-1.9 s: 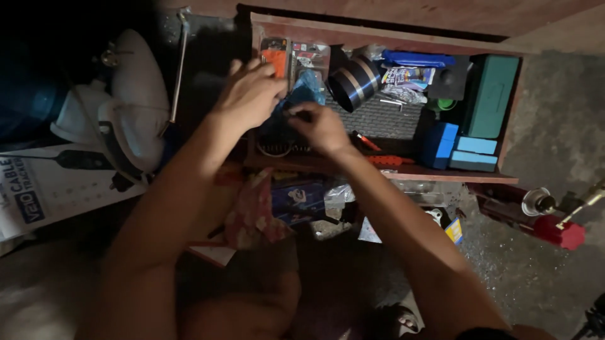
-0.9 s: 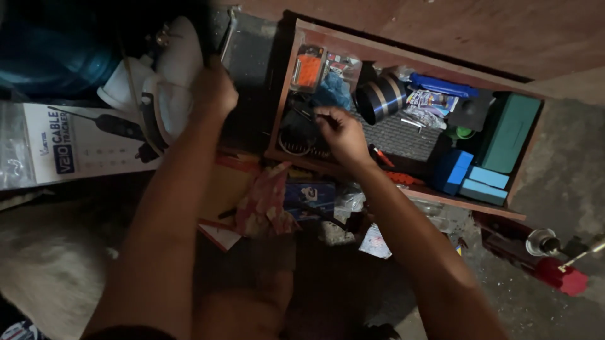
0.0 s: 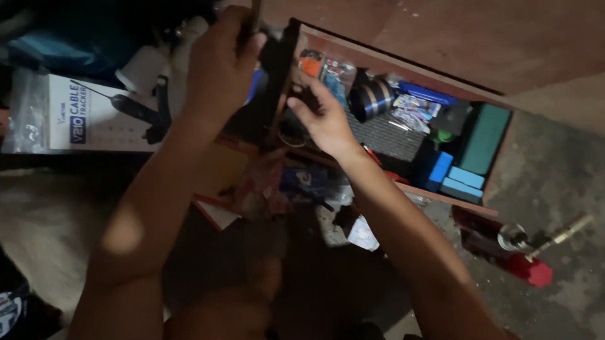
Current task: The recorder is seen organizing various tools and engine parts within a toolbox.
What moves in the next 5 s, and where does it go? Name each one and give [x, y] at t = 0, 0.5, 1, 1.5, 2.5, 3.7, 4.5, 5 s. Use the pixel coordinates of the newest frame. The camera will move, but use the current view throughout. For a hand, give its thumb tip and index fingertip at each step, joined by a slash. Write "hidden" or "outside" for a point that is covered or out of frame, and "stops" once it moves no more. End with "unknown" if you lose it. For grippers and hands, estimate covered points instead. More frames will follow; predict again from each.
blue air cleaning gun with long metal nozzle and hose: [251, 76] [428, 140] [409, 87] [496, 136] [512, 135] [504, 63] [451, 62] [457, 86]
left hand: [260, 37]/[255, 20] [406, 125]/[430, 111] [310, 121]/[306, 102] [265, 24]/[280, 32] [472, 73]/[461, 59] [452, 63]/[463, 73] [455, 86]/[467, 92] [442, 111]/[450, 113]
right hand: [293, 101]/[294, 76] [343, 125]/[356, 103] [440, 73]/[424, 68] [561, 109]/[533, 107] [500, 86]/[472, 92] [452, 146]/[467, 119] [452, 199]/[446, 175] [522, 172]/[520, 168]

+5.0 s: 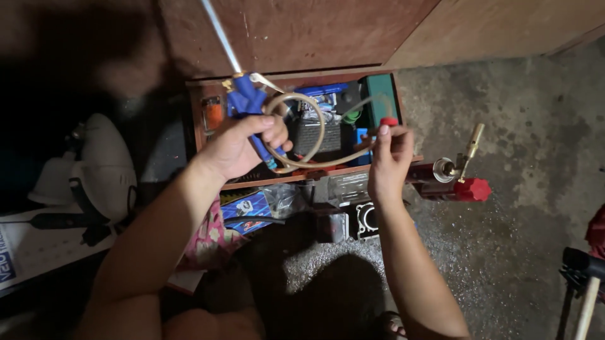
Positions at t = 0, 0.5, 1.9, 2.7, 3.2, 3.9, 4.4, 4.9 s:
blue air cleaning gun with long metal nozzle and hose: [246, 97] [264, 103] [254, 99] [233, 87] [243, 93] [247, 109] [266, 138] [280, 130]
left hand: [267, 117]/[280, 115] [281, 113]/[300, 123] [285, 110]/[291, 110] [266, 94]/[279, 106] [272, 109]/[283, 117] [268, 123]/[282, 137] [282, 161]/[291, 175] [297, 155]/[302, 163]
right hand: [385, 128]/[386, 126] [424, 143]/[417, 131] [341, 82]/[330, 74] [324, 147]/[325, 140] [370, 119]/[363, 101] [314, 134]/[317, 117] [331, 128]/[307, 150] [403, 81]/[393, 69]

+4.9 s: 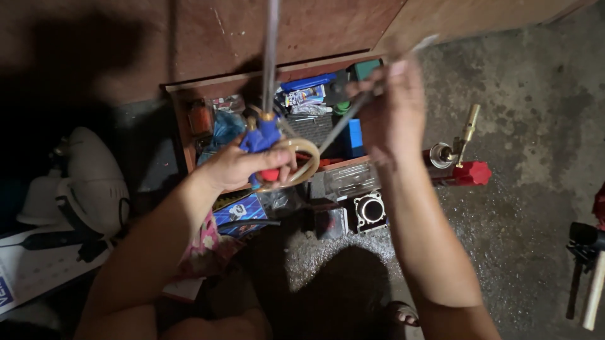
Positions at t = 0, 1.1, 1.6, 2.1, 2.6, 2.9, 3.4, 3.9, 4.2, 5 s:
blue air cleaning gun with long metal nozzle and hose: [263, 135] [246, 113] [225, 115] [225, 125] [229, 131] [231, 118] [221, 121] [229, 112] [223, 114] [234, 136]
left hand: [284, 159]/[290, 166] [280, 137]/[285, 126] [259, 132]/[266, 133] [262, 143]/[267, 134] [268, 138]/[278, 142] [266, 138]/[277, 137] [258, 135]/[267, 138] [240, 128]/[259, 138] [248, 113]/[254, 135] [251, 146]/[265, 153]
right hand: [385, 72]/[374, 60] [274, 200]/[280, 176] [310, 162]/[310, 148] [287, 164]/[301, 148] [291, 167]/[308, 146] [291, 179]/[292, 163] [296, 166]/[297, 139] [322, 147]/[304, 136] [301, 178]/[305, 128] [296, 171]/[298, 156]

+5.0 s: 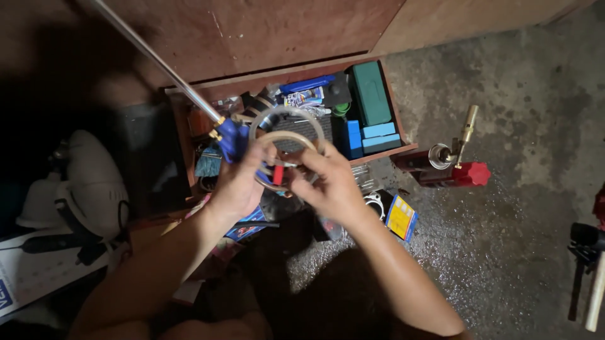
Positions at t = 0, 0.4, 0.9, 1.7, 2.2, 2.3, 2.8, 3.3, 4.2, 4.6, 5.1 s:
blue air cleaning gun with long metal nozzle and hose: [233, 138] [231, 138] [185, 150] [11, 160] [29, 125] [28, 123] [33, 118] [38, 112] stops
blue paint spray gun with white cup: [58, 159] [58, 159] [58, 159] [58, 159] [58, 159] [58, 159] [58, 159] [58, 159] [58, 159] [35, 178] outside
left hand: [250, 148]/[265, 155] [273, 152]/[266, 140] [230, 155]/[234, 146] [76, 158]/[71, 151] [96, 135]/[87, 115] [93, 126]/[72, 108] [93, 121]/[76, 112] [107, 123]/[92, 106] [85, 132]/[54, 115] [19, 171]/[22, 170] outside
right hand: [296, 173]/[297, 158] [299, 155]/[316, 129] [253, 148]/[251, 131] [91, 149]/[92, 134] [96, 124]/[97, 116] [95, 120]/[99, 112] [91, 103]/[100, 97] [79, 104]/[71, 89] [122, 112]/[121, 99] [115, 128]/[110, 116] [102, 124]/[97, 115]

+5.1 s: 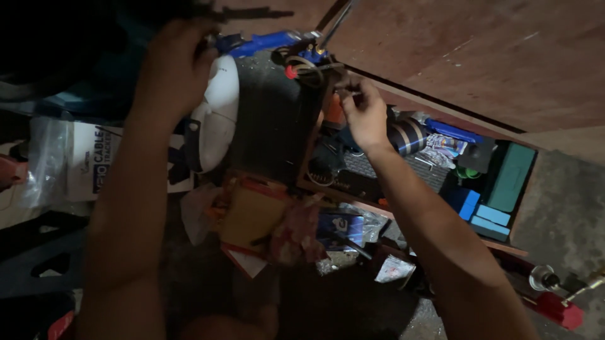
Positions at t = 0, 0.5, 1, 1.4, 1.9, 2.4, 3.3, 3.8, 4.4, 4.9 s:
blue air cleaning gun with long metal nozzle and hose: [313, 56] [313, 56] [313, 56] [321, 72] [321, 70] [335, 53] [335, 62] [338, 63] [339, 65] [338, 69]
blue paint spray gun with white cup: [219, 44] [254, 24] [277, 31] [305, 44] [307, 44] [289, 43] [296, 45] stops
left hand: [212, 50]/[212, 26] [239, 29]/[240, 11] [261, 34]/[251, 13] [278, 55]/[269, 32] [295, 76]/[294, 39] [284, 68]/[273, 40] [323, 73]/[318, 70] [315, 76]/[308, 76] [330, 81]/[332, 64] [330, 77]/[326, 62]
right hand: [345, 93]/[346, 81] [327, 83]/[328, 72] [338, 88]/[340, 84] [354, 74]/[366, 57] [355, 62]/[359, 59] [343, 43]/[352, 45] [357, 66]/[364, 62] [337, 86]/[345, 77] [338, 84]/[348, 76] [346, 85]/[352, 75]

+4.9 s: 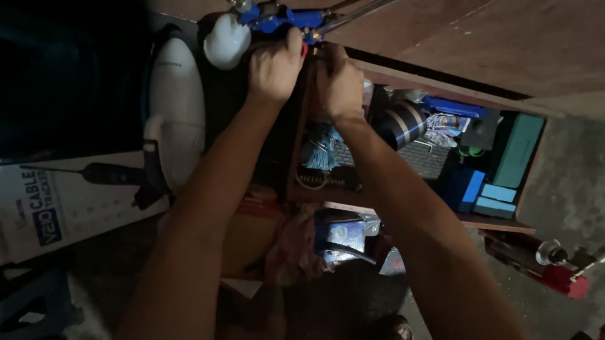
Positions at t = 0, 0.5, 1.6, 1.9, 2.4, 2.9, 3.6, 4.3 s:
blue air cleaning gun with long metal nozzle and hose: [310, 37] [320, 25] [311, 28] stops
white handheld vacuum cleaner: [177, 111] [177, 111] [179, 109] [186, 115] [190, 129] [178, 114] stops
yellow and red box: [250, 238] [250, 238] [250, 238] [250, 238] [250, 238] [250, 238] [250, 238] [251, 254]
pink patterned rag: [295, 247] [295, 247] [295, 247] [295, 247] [295, 247] [295, 247] [295, 247] [297, 266]
clear plastic bag with orange parts: [193, 229] [193, 229] [193, 229] [193, 229] hidden hidden [195, 240] [210, 265]
left hand: [300, 50]/[292, 33] [305, 55]/[301, 35] [172, 105]/[142, 98] [182, 139]/[150, 130] [208, 197]/[179, 178] [223, 216]/[218, 202] [189, 213]/[189, 206] [206, 231]/[211, 226]
right hand: [318, 60]/[325, 46] [324, 58]/[338, 49] [344, 96]/[341, 89] [319, 118]/[317, 113] [295, 193]/[293, 181] [303, 197]/[301, 183] [247, 188]/[248, 174] [222, 228]/[221, 219]

